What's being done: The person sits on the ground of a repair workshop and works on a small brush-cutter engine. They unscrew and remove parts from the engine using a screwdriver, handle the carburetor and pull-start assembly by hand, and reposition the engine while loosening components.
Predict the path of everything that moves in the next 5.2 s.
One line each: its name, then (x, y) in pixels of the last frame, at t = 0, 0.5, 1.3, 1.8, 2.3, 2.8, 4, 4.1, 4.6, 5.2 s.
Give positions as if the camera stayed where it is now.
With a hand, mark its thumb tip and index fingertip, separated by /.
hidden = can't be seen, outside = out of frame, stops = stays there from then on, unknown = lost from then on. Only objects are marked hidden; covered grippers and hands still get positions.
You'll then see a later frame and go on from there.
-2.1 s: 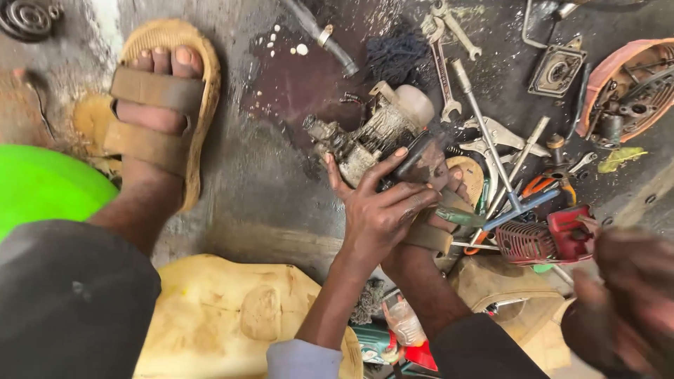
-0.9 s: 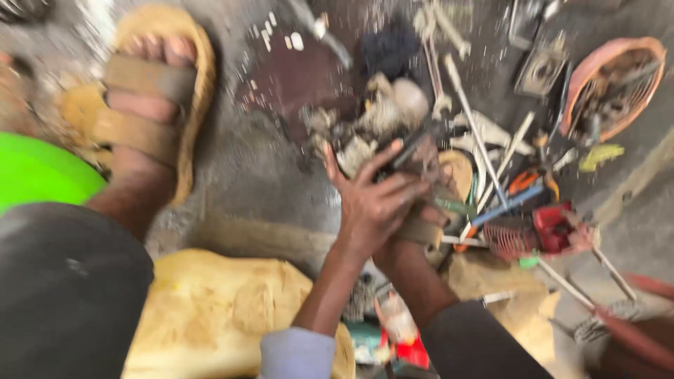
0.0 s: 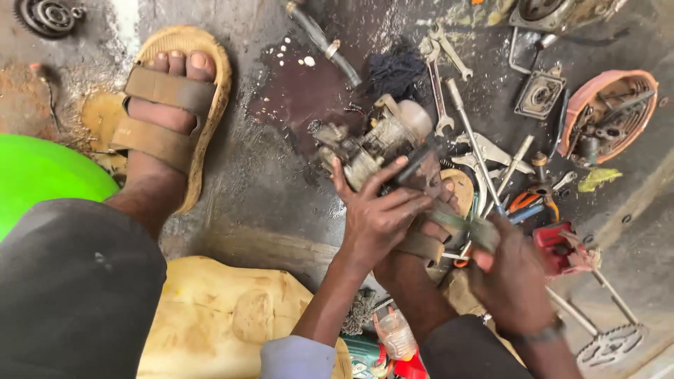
small brush-cutter engine: (381, 147) (381, 150) (385, 153) (389, 167) (380, 163) (399, 176) (380, 160) (375, 157) (376, 155) (376, 150)
green-handled screwdriver: (455, 222) (448, 216) (450, 215) (434, 232) (461, 249) (458, 274) (462, 218) (460, 216) (442, 228) hidden
red-handled pliers: (575, 273) (538, 235) (517, 158) stops
left hand: (414, 210)/(431, 205) (411, 205)/(426, 200) (414, 178)/(370, 141) (376, 146)/(357, 147) (427, 211)/(407, 185) (434, 240)/(434, 197) (371, 159)/(355, 140) (364, 156)/(352, 138) (361, 150)/(349, 132) (354, 145)/(350, 142)
right hand: (386, 260)/(392, 220) (515, 235)/(547, 214) (437, 221)/(445, 211) (418, 241)/(437, 257) (445, 260)/(444, 250) (436, 282)/(430, 269) (441, 240)/(452, 182) (469, 233)/(445, 196) (459, 224)/(455, 195) (394, 214)/(426, 177)

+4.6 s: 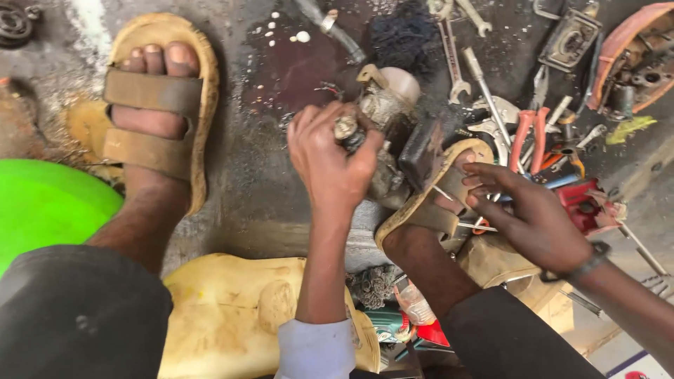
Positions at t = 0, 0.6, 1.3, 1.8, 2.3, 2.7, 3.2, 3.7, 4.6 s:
green-handled screwdriver: (458, 204) hidden hidden (484, 183) (462, 204) (479, 179) (481, 173) (479, 187) (470, 185)
left hand: (374, 130)/(359, 112) (366, 126)/(362, 122) (363, 128)/(358, 128) (364, 125)/(359, 126) (367, 126)/(359, 125) (366, 125)/(358, 122) stops
right hand: (476, 199)/(470, 169) (403, 190)/(434, 150) (451, 163)/(444, 128) (494, 199)/(495, 175) (473, 220)/(475, 191) (493, 190)/(499, 158) (487, 213)/(475, 170) (498, 199)/(472, 190) (489, 207)/(482, 163)

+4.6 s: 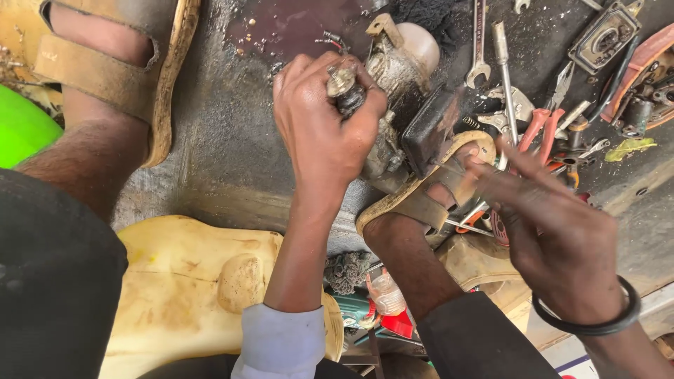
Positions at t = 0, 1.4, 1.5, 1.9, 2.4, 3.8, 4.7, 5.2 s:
small brush-cutter engine: (402, 100) (399, 101) (399, 102) (395, 103) (393, 101) (394, 102) (387, 97) (389, 100)
green-handled screwdriver: (479, 181) (495, 178) (489, 183) (491, 182) (492, 184) (494, 167) (492, 163) (487, 188)
left hand: (374, 92)/(364, 86) (369, 88)/(359, 84) (369, 88)/(359, 85) (368, 90)/(359, 88) (362, 86)/(352, 83) (362, 86)/(355, 86) (358, 85)/(349, 82) (359, 88)/(349, 83)
right hand: (497, 209)/(497, 159) (516, 197)/(500, 188) (508, 193)/(497, 168) (504, 195)/(488, 172) (493, 221)/(490, 159) (506, 201)/(490, 150) (510, 194)/(482, 181) (519, 203)/(478, 216)

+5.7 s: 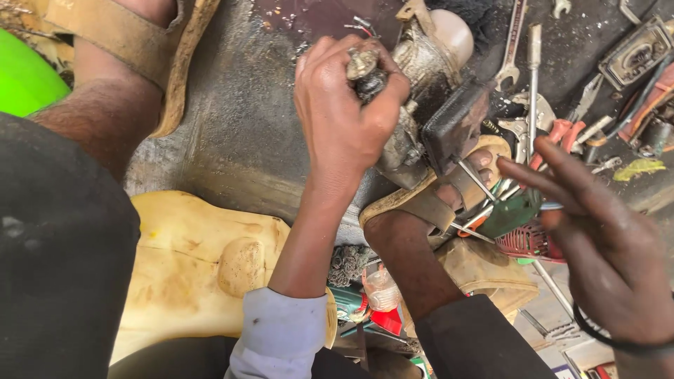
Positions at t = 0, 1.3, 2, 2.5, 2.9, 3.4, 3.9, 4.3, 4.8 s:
small brush-cutter engine: (424, 95) (417, 89) (426, 87) (429, 85) (442, 84) (427, 90) (434, 90) stops
green-handled screwdriver: (504, 207) (515, 188) (515, 183) (535, 176) (510, 164) (514, 171) (525, 169) (530, 167) (519, 157)
left hand: (398, 75)/(385, 68) (393, 69)/(383, 70) (394, 66)/(386, 65) (393, 64)/(395, 72) (399, 62)/(398, 67) (376, 67)/(384, 73) (397, 67)/(394, 71) (395, 68)/(395, 73) (401, 67)/(397, 67)
right hand: (554, 205)/(550, 145) (525, 208)/(507, 200) (542, 205)/(512, 211) (565, 185)/(539, 164) (520, 203)/(531, 132) (531, 196)/(508, 187) (522, 205)/(509, 165) (531, 184)/(573, 102) (515, 206)/(497, 167)

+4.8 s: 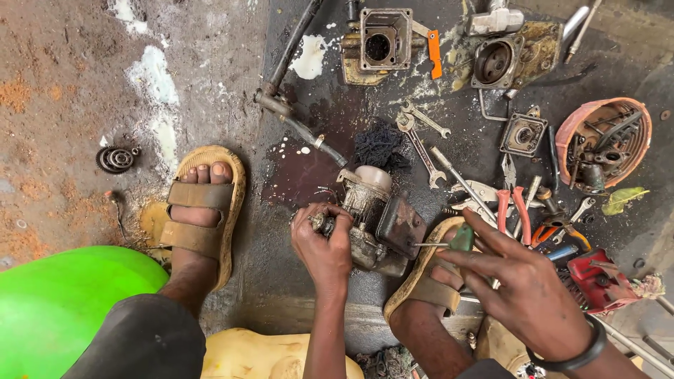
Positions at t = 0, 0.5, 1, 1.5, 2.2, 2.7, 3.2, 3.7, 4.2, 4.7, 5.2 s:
right hand: (471, 280)/(441, 255) (470, 264)/(451, 242) (467, 272)/(451, 244) (479, 270)/(454, 251) (473, 267)/(455, 230) (479, 257)/(453, 242) (471, 254)/(446, 239) (473, 264)/(456, 238) (464, 259)/(441, 237) (468, 262)/(442, 234) (478, 264)/(436, 254)

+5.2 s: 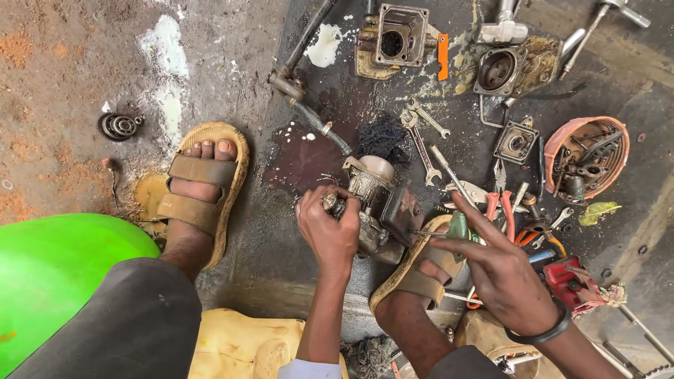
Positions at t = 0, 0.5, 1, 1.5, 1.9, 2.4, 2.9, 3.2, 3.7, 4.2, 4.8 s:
right hand: (478, 259)/(440, 246) (477, 250)/(453, 249) (484, 257)/(457, 258) (481, 250)/(453, 240) (473, 249)/(452, 249) (480, 255)/(455, 247) (477, 248)/(442, 240) (473, 249)/(493, 180) (471, 253)/(450, 233) (473, 254)/(478, 197) (471, 258)/(444, 228)

